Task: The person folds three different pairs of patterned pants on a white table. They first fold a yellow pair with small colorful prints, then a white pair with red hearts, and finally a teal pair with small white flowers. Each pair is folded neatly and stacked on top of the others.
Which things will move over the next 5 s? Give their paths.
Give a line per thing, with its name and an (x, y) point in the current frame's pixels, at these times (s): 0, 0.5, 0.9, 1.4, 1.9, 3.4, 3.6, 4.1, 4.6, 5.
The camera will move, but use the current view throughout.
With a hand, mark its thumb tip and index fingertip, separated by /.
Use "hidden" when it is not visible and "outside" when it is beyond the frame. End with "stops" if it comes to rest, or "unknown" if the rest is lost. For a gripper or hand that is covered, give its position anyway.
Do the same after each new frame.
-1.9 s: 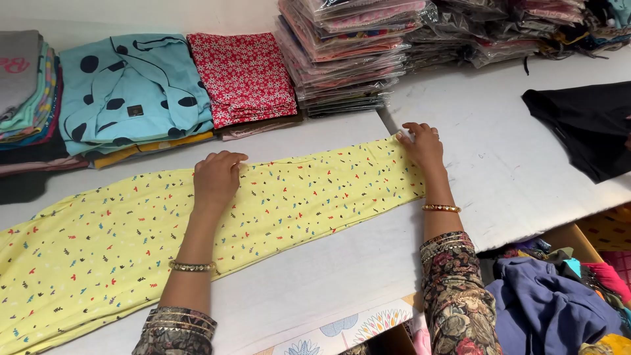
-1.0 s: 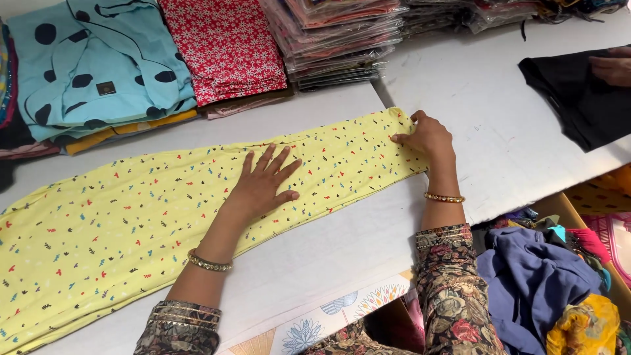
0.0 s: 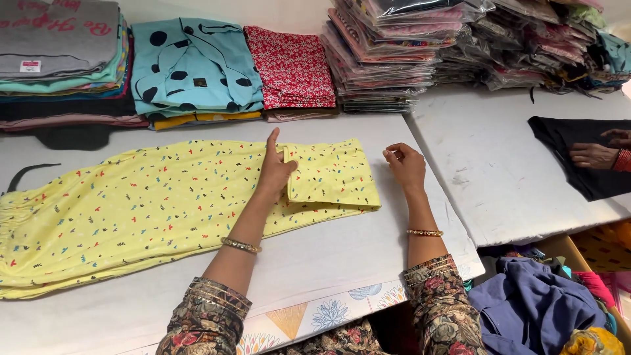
yellow patterned pants: (182, 197) (191, 200) (192, 190) (195, 185) (184, 200) (283, 182) (282, 183) (282, 183) (291, 182) (289, 175)
left hand: (298, 163)/(278, 129) (278, 186)/(277, 153) (316, 146)/(320, 137) (340, 135)/(332, 136) (280, 184)/(265, 154) (120, 173)/(116, 172) (123, 176)/(111, 175) (125, 186)/(103, 165) (137, 213)/(106, 193) (133, 204)/(128, 189)
right hand: (384, 153)/(387, 152) (367, 160)/(371, 156) (353, 169)/(358, 171) (356, 202)/(361, 204) (351, 191)/(362, 193) (353, 171)/(352, 149) (340, 174)/(336, 157) (341, 176)/(338, 158) (343, 176)/(335, 163) (298, 219)/(288, 203)

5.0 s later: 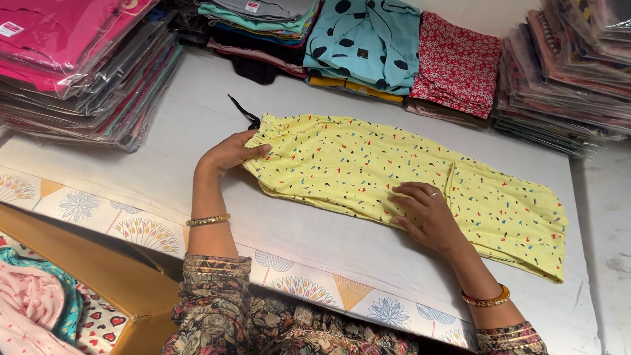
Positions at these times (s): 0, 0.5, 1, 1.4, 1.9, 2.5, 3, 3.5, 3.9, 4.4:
yellow patterned pants: (404, 173) (401, 173) (401, 171) (383, 181) (369, 180) (362, 180) (355, 176) (349, 181) (350, 182) (354, 182)
left hand: (271, 148)/(269, 136) (259, 154)/(253, 135) (264, 150)/(255, 117) (315, 173)/(314, 144) (457, 200)/(460, 173) (458, 201)/(465, 169) (404, 196)/(408, 153) (497, 302)/(516, 265) (501, 293)/(509, 270) (410, 171)/(404, 139)
right hand: (396, 216)/(393, 197) (380, 228)/(378, 218) (371, 242)/(363, 209) (413, 205)/(417, 175) (558, 198)/(560, 193) (560, 196)/(562, 193) (544, 198)/(546, 193) (507, 184)/(512, 177) (518, 177)/(526, 171) (509, 207)/(527, 197)

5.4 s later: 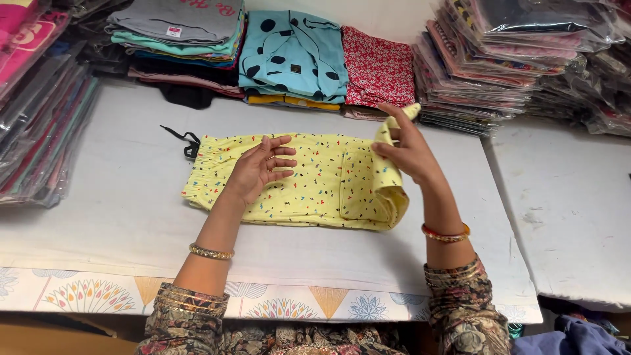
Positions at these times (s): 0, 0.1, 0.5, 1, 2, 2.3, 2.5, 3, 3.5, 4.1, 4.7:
yellow patterned pants: (311, 182) (303, 180) (283, 174) (262, 176) (262, 169) (280, 147) (324, 87) (314, 187) (303, 194) (317, 192) (313, 205)
left hand: (268, 137)/(290, 141) (237, 130)/(272, 137) (247, 158)/(241, 132) (198, 169)/(185, 138) (219, 124)/(219, 133) (266, 91)/(267, 88) (277, 69)/(280, 51) (241, 185)/(262, 186) (370, 234)/(374, 228) (317, 179)/(322, 153) (361, 145)/(353, 136)
right hand: (372, 147)/(380, 104) (308, 143)/(313, 87) (328, 145)/(336, 109) (342, 164)/(343, 146) (333, 146)/(341, 133) (333, 127)/(342, 111) (402, 101)/(416, 77) (401, 223)/(391, 216) (348, 149)/(352, 143) (332, 181)/(337, 153) (350, 256)/(349, 214)

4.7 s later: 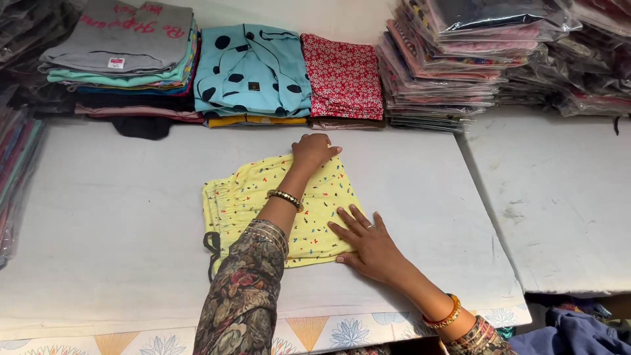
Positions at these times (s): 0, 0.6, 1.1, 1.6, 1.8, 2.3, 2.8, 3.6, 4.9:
yellow patterned pants: (296, 215) (292, 203) (295, 195) (295, 202) stops
left hand: (338, 146)/(329, 138) (308, 176)/(316, 151) (238, 178)/(229, 166) (237, 174)/(223, 181) (226, 184)/(214, 173) (221, 254)/(217, 247) (228, 220)/(231, 211) (235, 223)/(237, 214) (229, 220)/(225, 217)
right hand: (337, 266)/(331, 221) (323, 226)/(320, 185) (273, 246)/(263, 220) (270, 236)/(265, 230) (267, 246)/(255, 230) (250, 251)/(249, 229) (249, 226)/(256, 228) (247, 232)/(242, 212) (249, 230)/(240, 218)

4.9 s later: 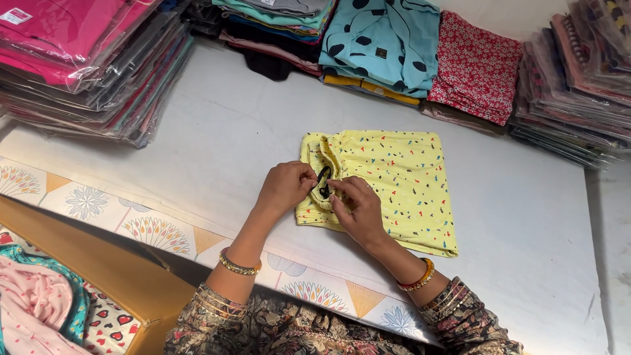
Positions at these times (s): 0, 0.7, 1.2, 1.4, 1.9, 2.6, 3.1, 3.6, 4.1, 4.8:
yellow patterned pants: (381, 187) (380, 186) (376, 186) (377, 184) (378, 184) (375, 188) (373, 183) (373, 183) (406, 106) (381, 192)
left hand: (314, 183)/(311, 179) (307, 161)/(306, 146) (314, 168)/(309, 123) (311, 162)/(310, 125) (339, 176)/(345, 142) (314, 138)/(304, 110) (322, 155)/(311, 126) (326, 146)/(299, 109) (342, 89)/(327, 9) (366, 175)/(372, 169)
right hand: (333, 196)/(329, 182) (318, 210)/(321, 179) (323, 211)/(315, 186) (321, 213)/(317, 185) (352, 262)/(349, 215) (423, 146)/(438, 129) (417, 158)/(435, 131) (424, 143)/(443, 126) (494, 109)/(507, 73) (410, 217)/(410, 191)

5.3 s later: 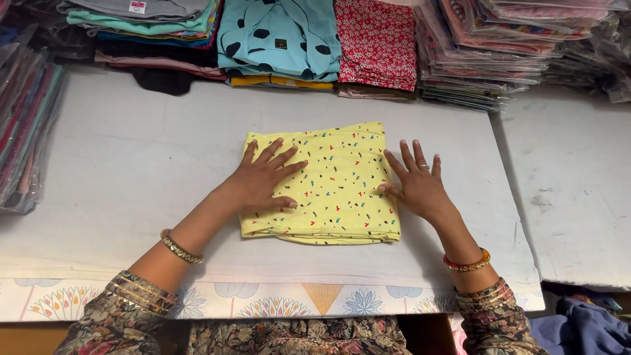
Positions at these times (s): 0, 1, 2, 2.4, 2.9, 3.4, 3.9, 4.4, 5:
yellow patterned pants: (321, 185) (321, 185) (325, 182) (326, 181) (325, 135) outside (387, 34) (384, 36) outside
left hand: (296, 206)/(306, 163) (238, 228)/(250, 201) (275, 175)/(252, 161) (269, 174)/(273, 180) (310, 81)/(318, 97) outside (370, 69)/(389, 61) (372, 80)/(393, 64) outside
right hand: (374, 189)/(381, 152) (393, 246)/(386, 208) (378, 154)/(392, 128) (383, 153)/(393, 132) (422, 147)/(430, 133) (418, 156)/(422, 140) (415, 157)/(416, 145) (413, 159)/(410, 152) (408, 156)/(413, 140)

